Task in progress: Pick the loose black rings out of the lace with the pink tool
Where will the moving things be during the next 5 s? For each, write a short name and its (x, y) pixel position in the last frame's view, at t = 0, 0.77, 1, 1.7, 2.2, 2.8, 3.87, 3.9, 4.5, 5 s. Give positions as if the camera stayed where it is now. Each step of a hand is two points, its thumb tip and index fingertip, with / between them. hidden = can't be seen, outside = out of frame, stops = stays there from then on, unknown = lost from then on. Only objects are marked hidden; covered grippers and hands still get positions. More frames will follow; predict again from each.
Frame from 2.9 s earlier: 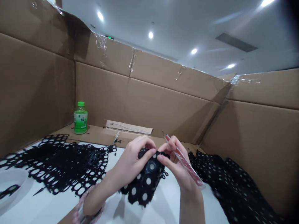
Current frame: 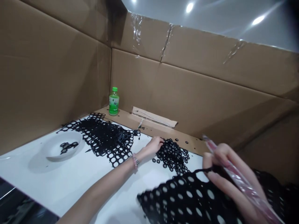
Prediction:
black perforated lace sheet: (187, 200) (186, 172) (189, 170) (191, 189) (187, 170) (191, 170) (189, 168) (186, 169) (182, 163) (179, 164)
pink pen-shaped tool: (241, 181) (227, 165) (227, 165) (233, 171) (213, 151) (219, 154) (212, 151) (211, 150) (213, 155) (211, 153)
left hand: (163, 143)/(166, 143) (193, 147)/(191, 146) (197, 151)/(195, 146) (172, 143)/(177, 144) (191, 149)/(188, 150) (189, 144)/(189, 143) (186, 146)/(179, 151) (186, 146)/(179, 151) (175, 132)/(177, 137) (176, 139)/(181, 147)
right hand: (205, 168)/(224, 171) (193, 149)/(210, 151) (192, 148)/(210, 150) (199, 160)/(214, 158) (192, 147)/(206, 147) (194, 143)/(209, 145) (194, 147)/(205, 147) (193, 148)/(204, 147) (193, 147)/(208, 148) (192, 150)/(201, 149)

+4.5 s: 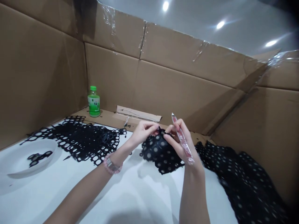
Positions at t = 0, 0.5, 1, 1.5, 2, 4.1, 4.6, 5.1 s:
left hand: (156, 125)/(158, 129) (158, 131)/(163, 137) (163, 132)/(160, 129) (165, 136)/(160, 139) (151, 125)/(153, 131) (152, 138)/(156, 135) unknown

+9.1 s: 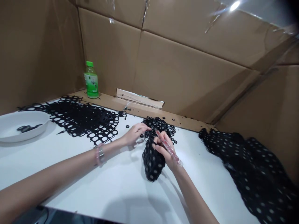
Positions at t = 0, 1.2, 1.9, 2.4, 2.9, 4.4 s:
black perforated lace sheet: (153, 160) (148, 164) (157, 160) (167, 164) (153, 162) (131, 169)
pink pen-shaped tool: (169, 149) (167, 148) (179, 146) (181, 142) (196, 137) (136, 155)
left hand: (148, 129)/(151, 133) (148, 145)/(151, 146) (145, 120)/(146, 121) (157, 146)/(156, 149) (121, 158)/(110, 164) (110, 163)/(100, 168)
right hand: (155, 144)/(163, 143) (148, 147)/(161, 144) (163, 143)/(172, 141) (164, 141)/(174, 140) (186, 132)/(194, 139) (118, 154)/(125, 159)

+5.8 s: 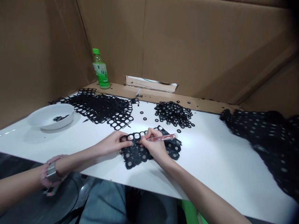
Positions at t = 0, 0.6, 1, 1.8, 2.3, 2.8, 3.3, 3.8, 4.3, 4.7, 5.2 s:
black perforated lace sheet: (149, 150) (149, 150) (147, 146) (146, 149) (144, 148) (143, 149) (143, 148) (143, 147) (144, 148) (143, 146) (143, 144)
pink pen-shaped tool: (159, 138) (153, 146) (172, 135) (159, 139) (162, 138) (157, 141) (166, 137) (163, 136) (163, 136) (165, 135) (170, 136)
left hand: (134, 143)/(130, 147) (134, 143)/(131, 146) (133, 135)/(131, 137) (137, 141)/(131, 145) (135, 141)/(130, 146) (134, 141)/(127, 147) (136, 138)/(130, 142) (139, 138)/(129, 140) (140, 138)/(131, 141) (138, 137)/(129, 140) (143, 133)/(137, 136)
right hand: (142, 137)/(149, 141) (138, 143)/(144, 148) (155, 128)/(162, 134) (142, 137)/(149, 142) (143, 135)/(150, 140) (140, 139)/(146, 145) (147, 132)/(154, 138) (148, 135)/(153, 140) (146, 135)/(152, 141) (148, 132)/(154, 138) (152, 130)/(159, 135)

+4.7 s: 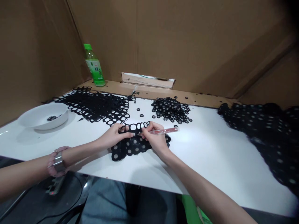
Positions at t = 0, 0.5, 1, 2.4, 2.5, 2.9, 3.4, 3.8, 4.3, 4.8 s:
black perforated lace sheet: (139, 142) (139, 141) (137, 145) (135, 143) (135, 143) (135, 144) (134, 146) (132, 144) (130, 149) (137, 149)
pink pen-shaped tool: (160, 131) (166, 131) (162, 131) (165, 130) (163, 130) (161, 130) (155, 134) (163, 151) (168, 159) (200, 149)
left hand: (134, 134)/(124, 137) (139, 129)/(133, 133) (139, 135)/(133, 137) (141, 132)/(137, 134) (141, 132)/(138, 134) (140, 133)/(137, 134) (140, 132)/(138, 134) (140, 134)/(134, 136) (136, 139)/(131, 140) (132, 143)/(128, 143)
right hand: (143, 128)/(149, 134) (147, 126)/(154, 131) (146, 130)/(151, 134) (150, 127)/(155, 132) (149, 127)/(154, 132) (146, 129)/(151, 133) (144, 131)/(149, 136) (149, 147)/(152, 146) (157, 156)/(160, 147) (181, 140)/(192, 139)

